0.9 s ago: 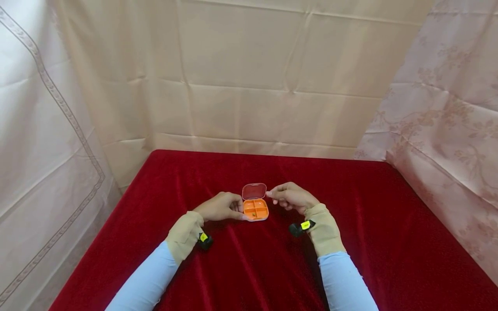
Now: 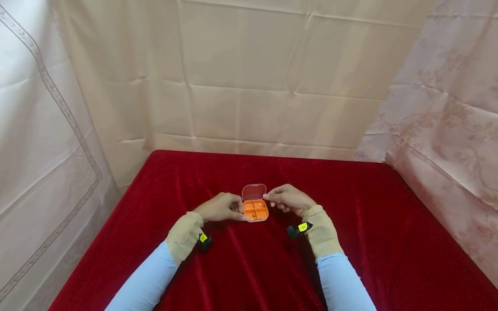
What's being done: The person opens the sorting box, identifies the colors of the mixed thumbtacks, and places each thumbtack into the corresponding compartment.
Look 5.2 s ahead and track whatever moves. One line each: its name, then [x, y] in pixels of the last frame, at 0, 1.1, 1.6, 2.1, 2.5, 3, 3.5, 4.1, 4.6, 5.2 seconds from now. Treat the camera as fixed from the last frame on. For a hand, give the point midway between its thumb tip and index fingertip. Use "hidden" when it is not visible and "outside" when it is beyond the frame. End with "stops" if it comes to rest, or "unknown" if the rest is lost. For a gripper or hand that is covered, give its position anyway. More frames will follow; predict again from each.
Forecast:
pink thumbtack: hidden hidden hidden hidden hidden [289, 196] [290, 195] [298, 177] [296, 179] [290, 182]
right hand: [267, 200] [263, 202] [263, 203] [262, 204] [276, 196] [295, 194] [291, 194] [300, 178] [298, 180] [291, 183]

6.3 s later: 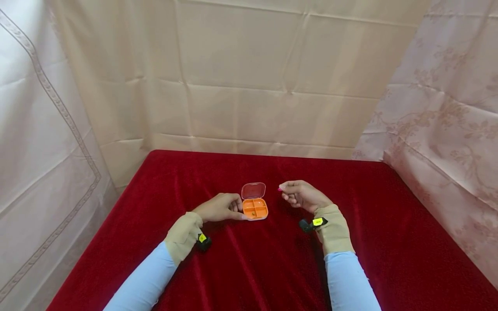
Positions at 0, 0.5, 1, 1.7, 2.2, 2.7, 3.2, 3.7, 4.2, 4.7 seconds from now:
pink thumbtack: [280, 188] [277, 191] [275, 192] [274, 194] [272, 195] [270, 197] [267, 199] [266, 201] [264, 202] [262, 204]
right hand: [280, 190] [277, 192] [275, 193] [274, 194] [273, 196] [270, 198] [269, 200] [267, 201] stops

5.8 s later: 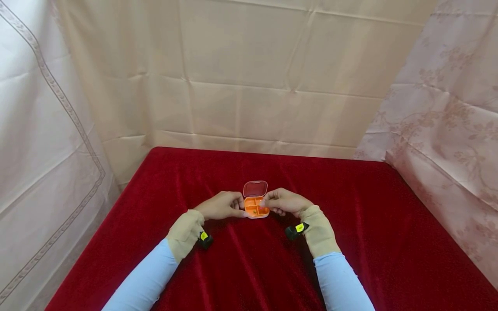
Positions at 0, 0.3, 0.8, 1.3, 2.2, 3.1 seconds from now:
orange sorting box with clear lid: [256, 205] [256, 205] [256, 205] [256, 206] [256, 207] [288, 198]
right hand: [263, 207] [263, 207] [271, 184] [265, 190] [262, 207] [292, 199]

